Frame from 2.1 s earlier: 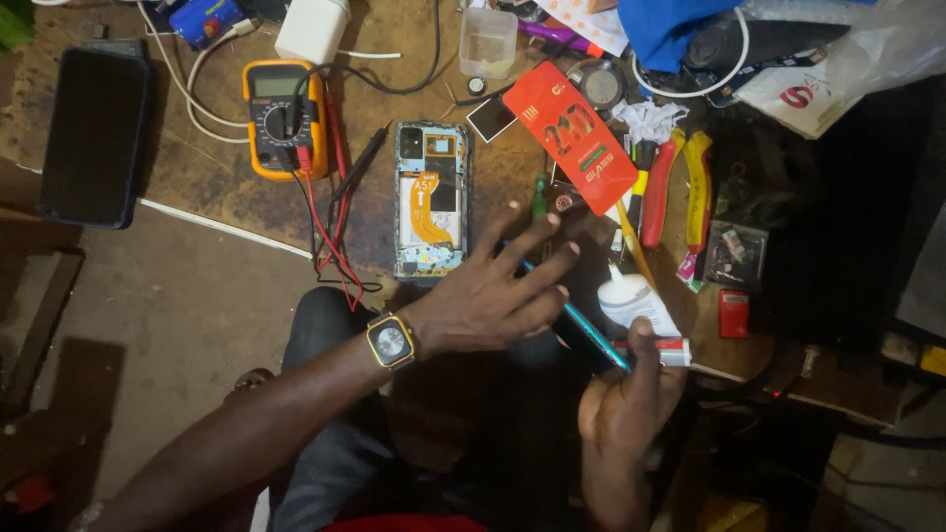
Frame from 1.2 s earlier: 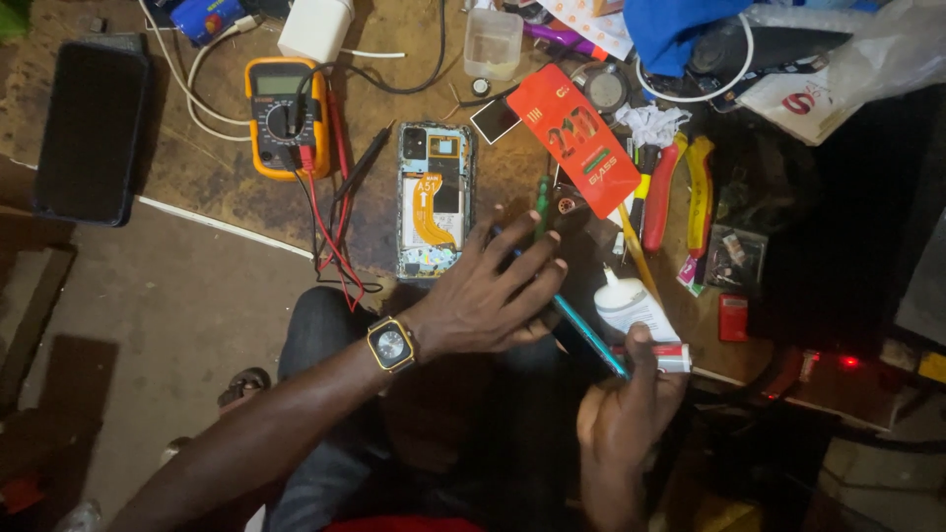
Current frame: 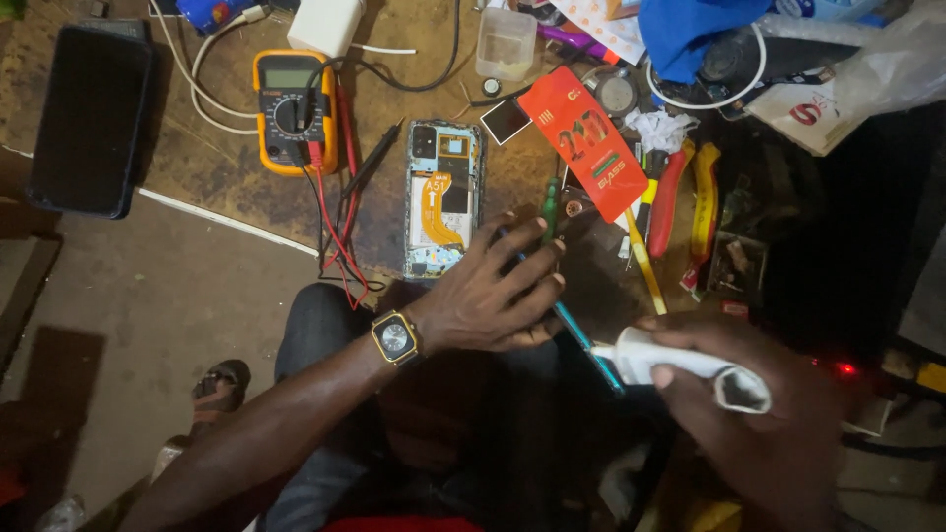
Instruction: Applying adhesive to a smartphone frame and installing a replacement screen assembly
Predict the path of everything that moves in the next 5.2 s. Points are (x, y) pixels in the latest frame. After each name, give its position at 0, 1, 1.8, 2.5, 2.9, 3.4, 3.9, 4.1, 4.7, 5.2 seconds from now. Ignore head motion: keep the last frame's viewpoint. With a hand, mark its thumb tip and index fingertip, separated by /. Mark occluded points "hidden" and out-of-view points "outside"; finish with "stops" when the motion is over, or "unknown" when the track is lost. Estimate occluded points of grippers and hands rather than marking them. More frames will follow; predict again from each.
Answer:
white glue tube with red label: (680, 366) (654, 360) (646, 360) (637, 346) (629, 336) (620, 323) (609, 312) (604, 307) (591, 296) (588, 292)
left hand: (567, 319)/(557, 277) (564, 319)/(559, 281) (566, 325)/(570, 274) (565, 327)/(571, 275) (565, 333)/(570, 274) (565, 330)/(566, 268) (565, 329)/(565, 269) (564, 333)/(564, 266) (563, 328)/(560, 257) (565, 324)/(563, 258)
right hand: (658, 369)/(649, 336) (639, 361)/(633, 336) (635, 357)/(630, 340) (630, 334)/(623, 322) (625, 328)/(612, 315) (615, 318)/(602, 302) (611, 303)/(592, 293) (608, 301)/(593, 288) (592, 291)/(584, 279) (585, 288)/(575, 275)

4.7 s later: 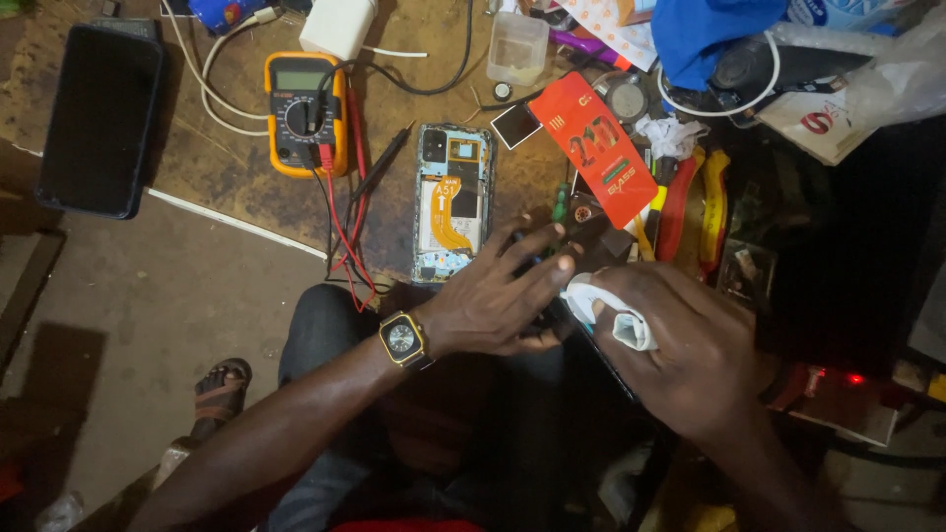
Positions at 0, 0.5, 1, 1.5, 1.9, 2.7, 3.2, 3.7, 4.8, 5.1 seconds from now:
teal smartphone with black screen: (566, 318) (564, 317) (566, 318) (567, 319) (568, 321) (580, 324) stops
white glue tube with red label: (603, 303) (600, 298) (599, 300) (602, 301) (607, 303) (667, 365) (650, 383) stops
left hand: (570, 333)/(569, 262) (572, 329)/(572, 264) (574, 333)/(572, 264) (574, 332)/(573, 268) (574, 332)/(573, 268) (568, 338)/(587, 279) (570, 342)/(587, 283) (570, 339)/(589, 282) (564, 382)/(587, 281) (569, 375)/(581, 268)
right hand: (604, 298)/(596, 286) (596, 294)/(587, 282) (593, 291)/(584, 276) (595, 294)/(589, 282) (611, 297)/(600, 282) (689, 359)/(701, 357) (675, 376)/(662, 368) (680, 380)/(666, 376) (684, 372)/(656, 361) (683, 374)/(648, 356)

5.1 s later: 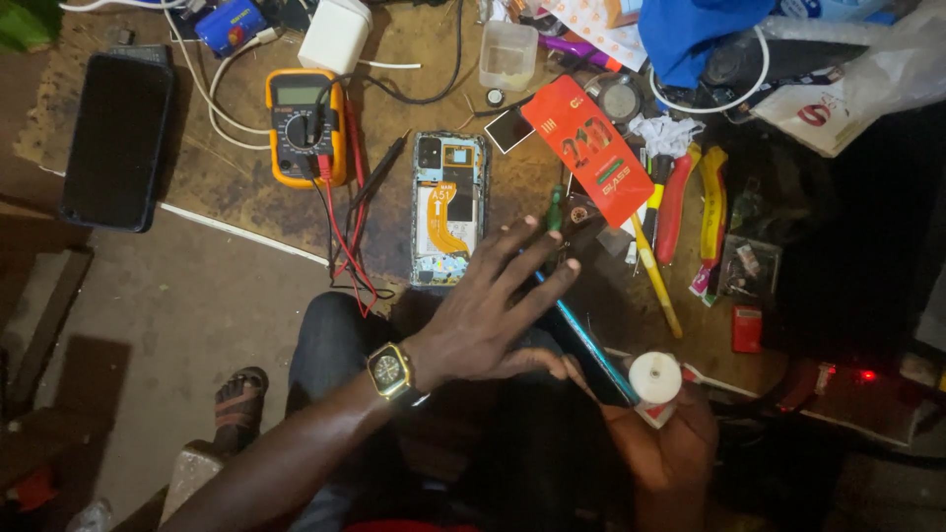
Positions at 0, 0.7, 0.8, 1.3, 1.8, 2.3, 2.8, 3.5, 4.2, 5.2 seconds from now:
white glue tube with red label: (655, 386) (650, 385) (650, 385) (646, 385) (642, 389) (643, 389) (639, 387) (636, 391) (658, 354) (611, 336)
left hand: (566, 374)/(573, 267) (557, 310)/(549, 240) (563, 309)/(548, 240) (585, 345)/(503, 276) (579, 355)/(533, 332) (575, 349)/(559, 328) (577, 346)/(557, 326) (574, 347)/(555, 327) (581, 346)/(559, 324) (594, 344)/(565, 320)
right hand: (683, 372)/(647, 354) (680, 369)/(632, 321) (680, 372)/(645, 354) (667, 381)/(671, 375) (664, 384)/(654, 371) (665, 378)/(648, 365) (649, 384)/(658, 374) (594, 407)/(615, 375) (650, 352)/(647, 328) (608, 330)/(609, 307)

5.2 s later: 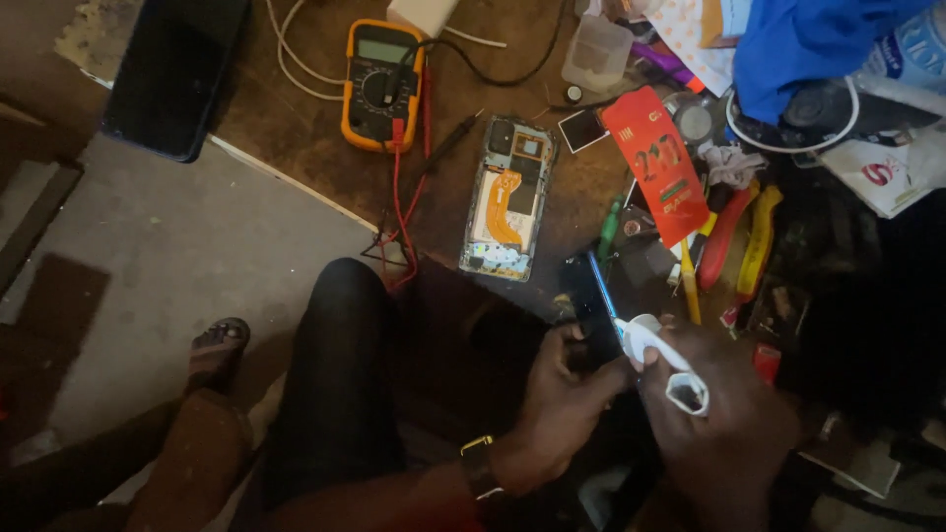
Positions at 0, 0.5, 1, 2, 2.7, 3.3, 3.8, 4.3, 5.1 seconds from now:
teal smartphone with black screen: (605, 325) (608, 330) (608, 330) (604, 323) (604, 325) (611, 323) (619, 337) (615, 341) (617, 328)
white glue tube with red label: (661, 355) (662, 344) (657, 334) (644, 324) (638, 314) (666, 292) (731, 301) (667, 314) (667, 310)
left hand: (634, 358)/(601, 329) (638, 356)/(602, 327) (639, 356)/(604, 328) (635, 356)/(603, 327) (638, 354)/(607, 329) (638, 355)/(609, 328) (632, 356)/(606, 336) (625, 359)/(600, 336) (632, 335)/(625, 340)
right hand: (658, 348)/(663, 326) (664, 337)/(668, 316) (659, 324)/(659, 305) (653, 314)/(657, 300) (643, 307)/(652, 295) (666, 285)/(677, 267) (726, 312)/(748, 295) (680, 327)/(704, 311) (637, 393)/(650, 370)

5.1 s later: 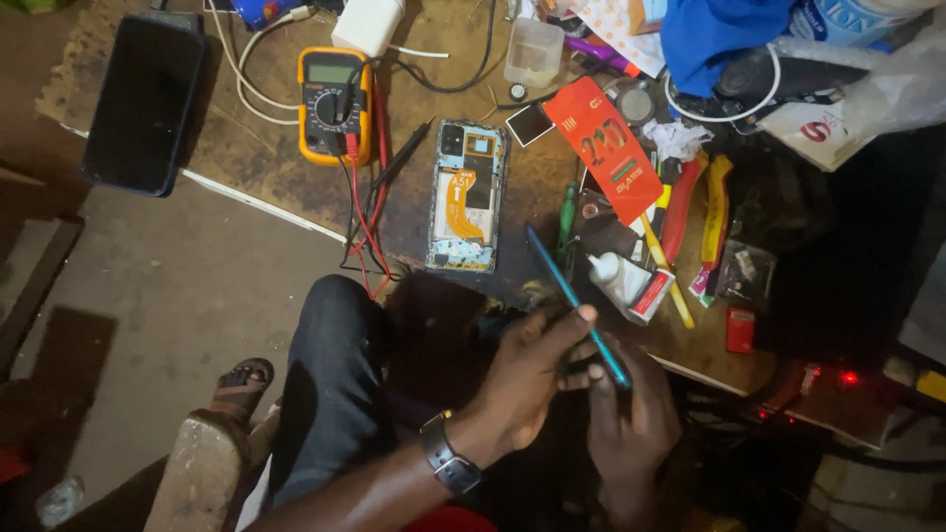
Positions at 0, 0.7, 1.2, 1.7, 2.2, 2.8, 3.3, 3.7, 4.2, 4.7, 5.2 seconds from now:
teal smartphone with black screen: (578, 307) (626, 367) (571, 405) (550, 402) (542, 379) (543, 390) (584, 394) (572, 396) (563, 349) (549, 337) (542, 340)
left hand: (590, 311)/(587, 318) (526, 347)/(545, 330) (555, 437)/(518, 436) (538, 428)/(501, 428) (515, 391)/(498, 407) (505, 399)/(528, 392) (421, 349)/(436, 371) (446, 373)/(434, 404) (429, 340)/(454, 322) (504, 343)/(489, 322) (489, 342)/(478, 329)
right hand: (605, 368)/(615, 344) (719, 367)/(710, 328) (632, 395)/(608, 357) (594, 380)/(572, 366) (603, 372)/(594, 315) (569, 377)/(574, 338) (623, 378)/(628, 336) (617, 378)/(625, 341) (600, 338)/(614, 322) (579, 327)/(587, 338) (568, 331)/(578, 313)

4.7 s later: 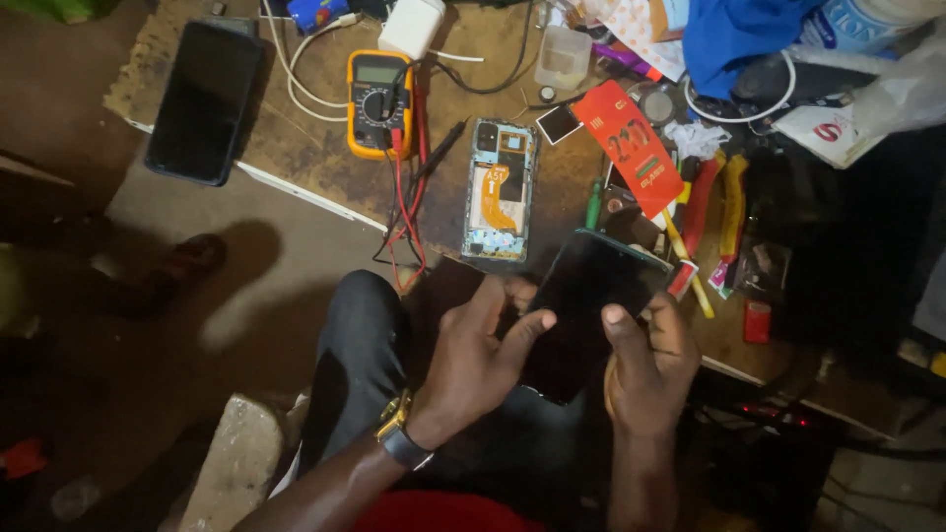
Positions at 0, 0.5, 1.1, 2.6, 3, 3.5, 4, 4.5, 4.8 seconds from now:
teal smartphone with black screen: (585, 315) (579, 316) (578, 321) (566, 298) (558, 294) stops
left hand: (545, 318)/(529, 300) (531, 317)/(521, 305) (525, 322)/(521, 303) (508, 292)/(515, 279) (522, 302)/(507, 277) (514, 297)/(507, 276) (509, 291)/(503, 277) (504, 291)/(503, 277) (512, 295)/(505, 273)
right hand: (613, 306)/(620, 317) (603, 309)/(611, 294) (602, 315)/(609, 307) (591, 294)/(597, 279) (584, 289)/(591, 276) stops

